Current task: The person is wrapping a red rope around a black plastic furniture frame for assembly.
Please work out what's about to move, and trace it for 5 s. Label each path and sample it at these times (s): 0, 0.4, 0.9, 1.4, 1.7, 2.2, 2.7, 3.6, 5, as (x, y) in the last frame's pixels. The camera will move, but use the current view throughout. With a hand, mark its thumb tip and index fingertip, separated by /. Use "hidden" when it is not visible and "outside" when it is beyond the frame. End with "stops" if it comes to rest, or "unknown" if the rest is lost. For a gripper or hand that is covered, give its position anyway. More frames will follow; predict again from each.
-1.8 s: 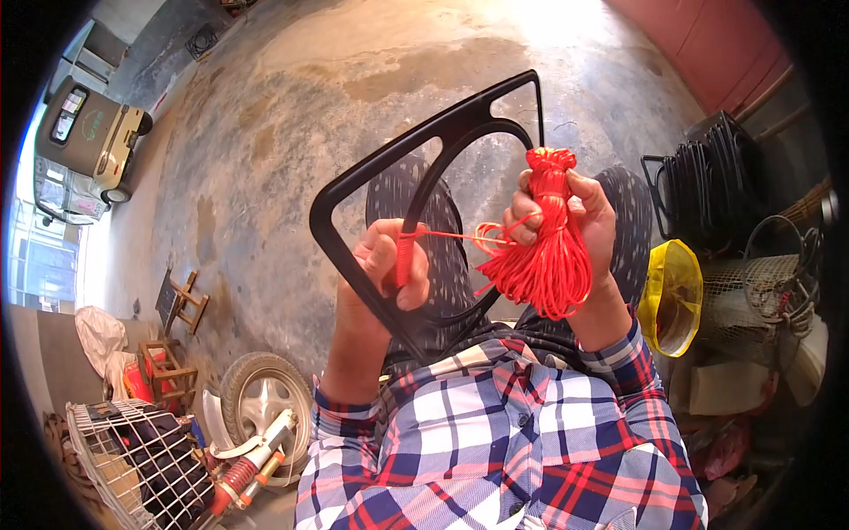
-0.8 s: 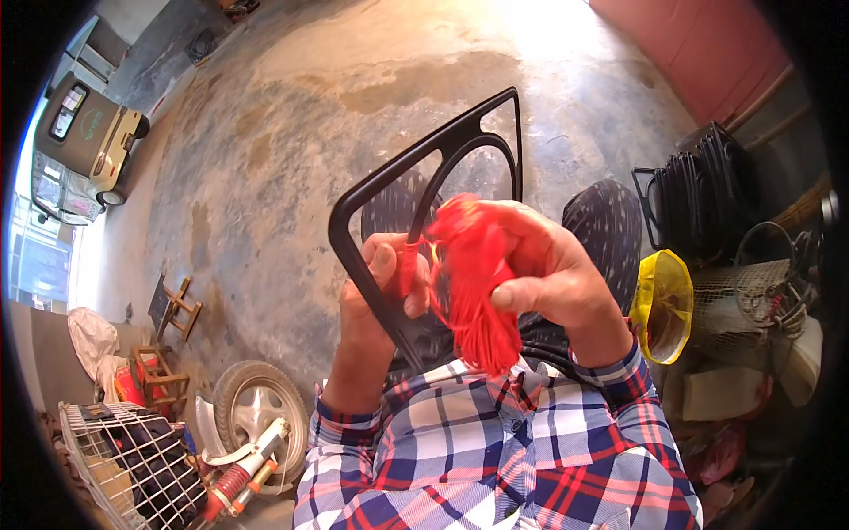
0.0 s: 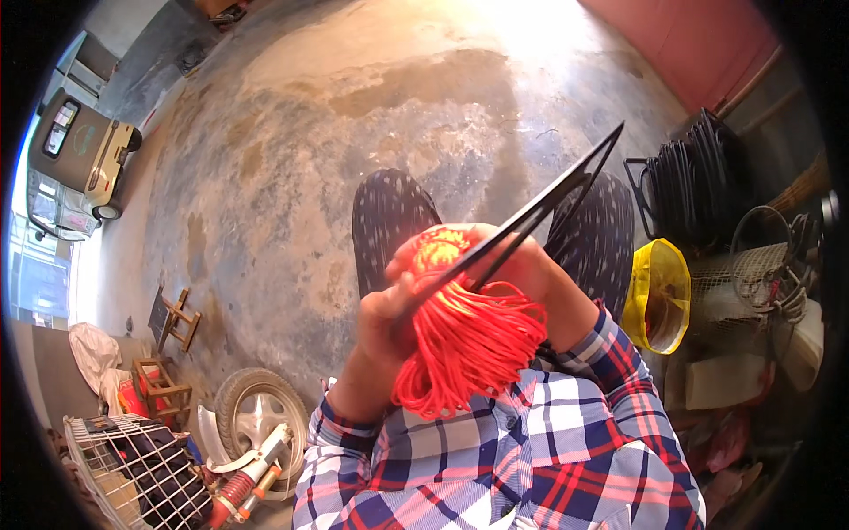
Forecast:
black plastic frame: (496, 245) (485, 238) (426, 224) (407, 224) (400, 224) (397, 224) (410, 223) (477, 235) (431, 223)
red rope bundle: (462, 325) (434, 200) (536, 250) (529, 253) (538, 238) (483, 238) (441, 275) (453, 239) (500, 259)
left hand: (383, 273)/(448, 244) (360, 271)/(452, 263) (390, 257)/(402, 228) (369, 253)/(371, 223) (357, 256)/(373, 228) (350, 251)/(373, 227) (352, 239)/(403, 221) (347, 258)/(448, 250) (378, 242)/(417, 240)
right hand: (474, 242)/(409, 255) (501, 168)/(465, 163) (575, 174)/(537, 190) (553, 170)/(508, 192) (558, 162)/(528, 175) (504, 219)/(475, 175) (459, 269)/(428, 211) (492, 195)/(459, 178) (516, 194)/(474, 214)

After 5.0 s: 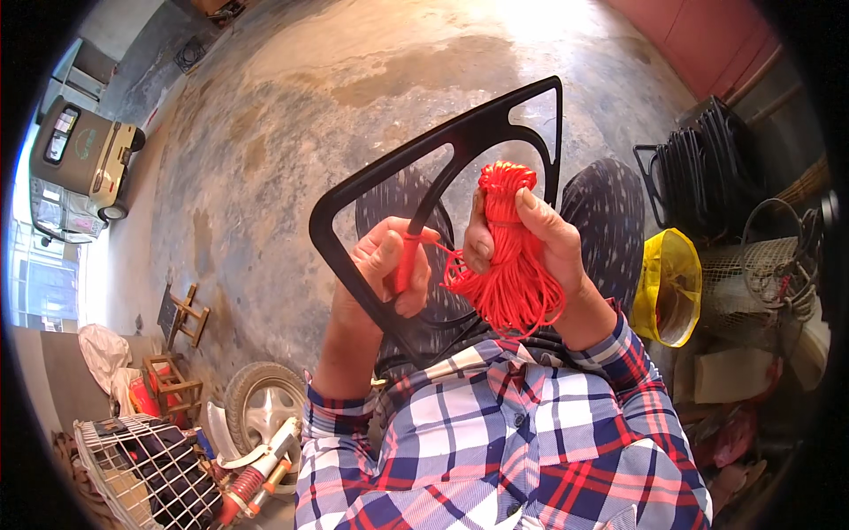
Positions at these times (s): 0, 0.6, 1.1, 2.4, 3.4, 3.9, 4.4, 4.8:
black plastic frame: (438, 215) (431, 211) (422, 217) (486, 221) (402, 217) (406, 214) (445, 213) (490, 230)
red rope bundle: (509, 252) (508, 252) (529, 199) (480, 249) (613, 238) (501, 240) (438, 266) (483, 246)
left hand: (383, 235)/(424, 232) (376, 226)/(421, 226) (364, 250)/(393, 226) (377, 245)/(456, 232) (367, 256)/(368, 225) (355, 253)/(380, 223) (372, 253)/(418, 226) (389, 250)/(468, 241)
right hand: (526, 184)/(483, 205) (522, 184)/(480, 202) (574, 144)/(549, 144) (489, 191)/(453, 187) (655, 170)/(604, 176) (535, 234)/(494, 187) (473, 213)/(462, 221) (505, 185)/(457, 176)

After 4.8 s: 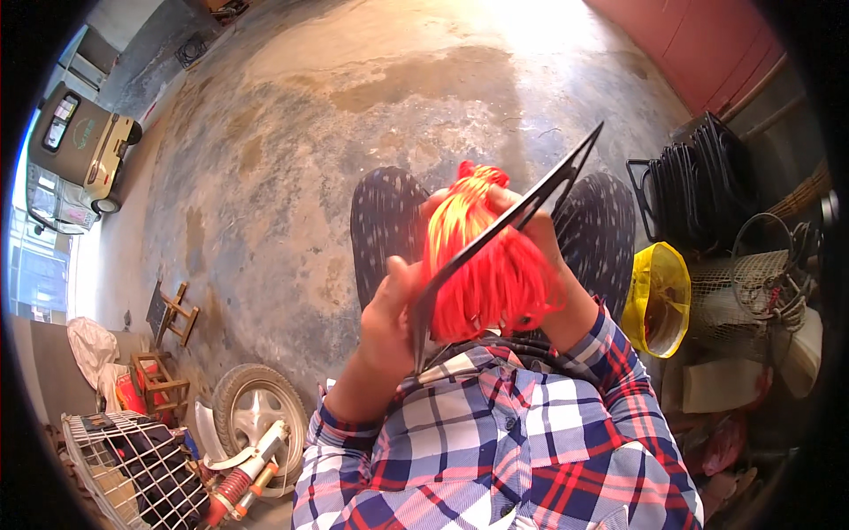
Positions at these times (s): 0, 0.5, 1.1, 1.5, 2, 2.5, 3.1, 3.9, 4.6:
black plastic frame: (488, 238) (418, 221) (396, 222) (396, 217) (396, 218) (407, 219) (411, 217) (434, 221) (442, 220)
red rope bundle: (480, 254) (592, 260) (581, 284) (576, 273) (575, 276) (557, 245) (510, 250) (475, 241) (478, 245)
left hand: (390, 254)/(465, 249) (369, 263)/(385, 232) (356, 260)/(357, 219) (335, 243)/(377, 240) (343, 236)/(386, 244) (346, 244)/(380, 225) (373, 258)/(396, 219) (399, 260)/(408, 229) (414, 277)/(414, 239)
right hand: (503, 195)/(457, 185) (639, 229)/(582, 211) (638, 232)/(561, 240) (614, 211)/(554, 226) (613, 215)/(563, 252) (574, 187)/(552, 205) (508, 235)/(474, 198) (441, 238)/(457, 206) (441, 248)/(456, 210)

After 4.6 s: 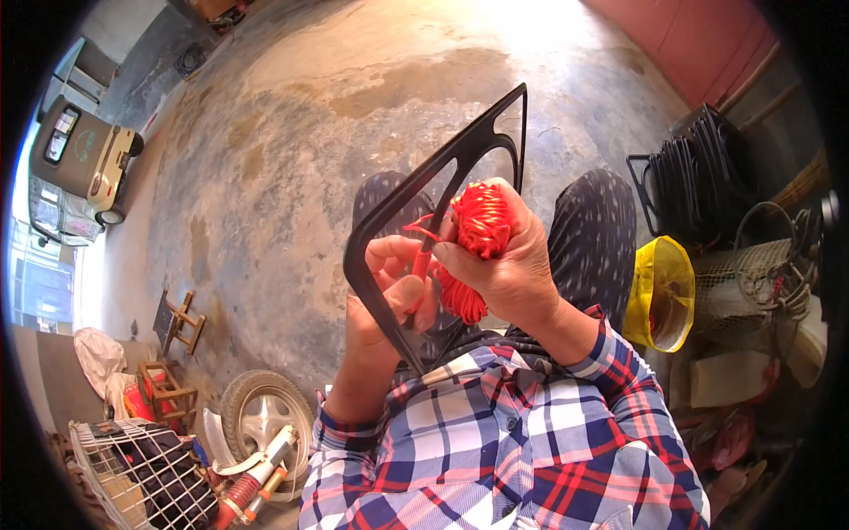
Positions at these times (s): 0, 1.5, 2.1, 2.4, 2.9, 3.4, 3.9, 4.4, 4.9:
black plastic frame: (438, 223) (408, 220) (435, 220) (482, 236) (427, 225) (414, 224) (406, 224) (452, 223) (510, 256)
red rope bundle: (475, 246) (448, 277) (425, 285) (466, 277) (525, 244) (529, 252) (494, 237) (443, 258) (474, 309)
left hand: (412, 280)/(412, 243) (359, 257)/(386, 231) (360, 262)/(415, 228) (376, 260)/(452, 243) (366, 266)/(398, 238) (376, 266)/(381, 216) (362, 268)/(377, 231) (384, 247)/(431, 224) (399, 271)/(454, 242)
right hand: (438, 251)/(451, 213) (477, 293)/(437, 210) (478, 206)/(454, 209) (471, 219)/(430, 216) (576, 198)/(522, 190) (567, 185)/(518, 199) (530, 198)/(502, 186) (443, 230)/(457, 202) (496, 249)/(407, 253)

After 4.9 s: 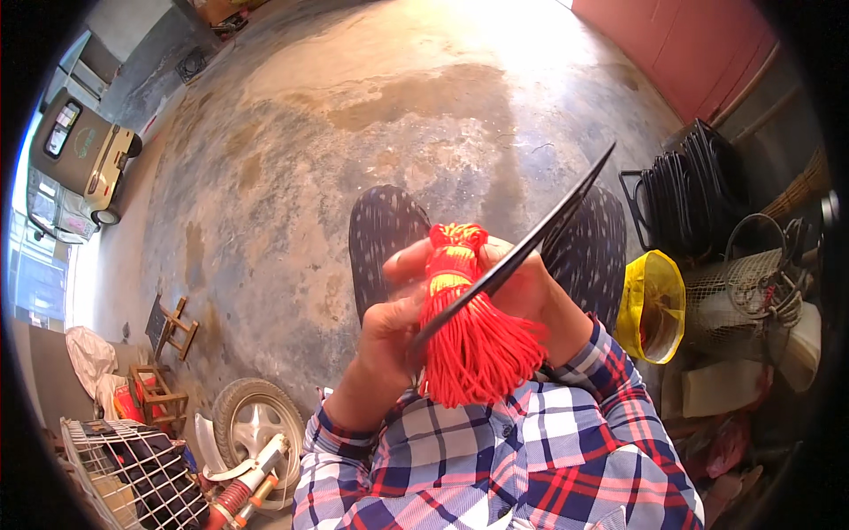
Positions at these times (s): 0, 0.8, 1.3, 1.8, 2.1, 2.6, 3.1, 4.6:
black plastic frame: (504, 268) (422, 235) (414, 235) (404, 237) (409, 235) (408, 232) (410, 234) (455, 240)
red rope bundle: (470, 318) (539, 258) (505, 275) (538, 278) (530, 270) (528, 273) (532, 255) (484, 245)
left hand: (398, 281)/(451, 254) (329, 253)/(391, 239) (372, 269)/(388, 243) (365, 267)/(373, 226) (351, 247)/(394, 236) (362, 245)/(393, 237) (367, 266)/(383, 233) (356, 268)/(428, 253)
right hand: (492, 260)/(406, 263) (556, 205)/(521, 220) (562, 219)/(496, 227) (583, 200)/(527, 225) (553, 195)/(514, 218) (551, 202)/(508, 222) (552, 186)/(523, 198) (529, 213)/(500, 208)

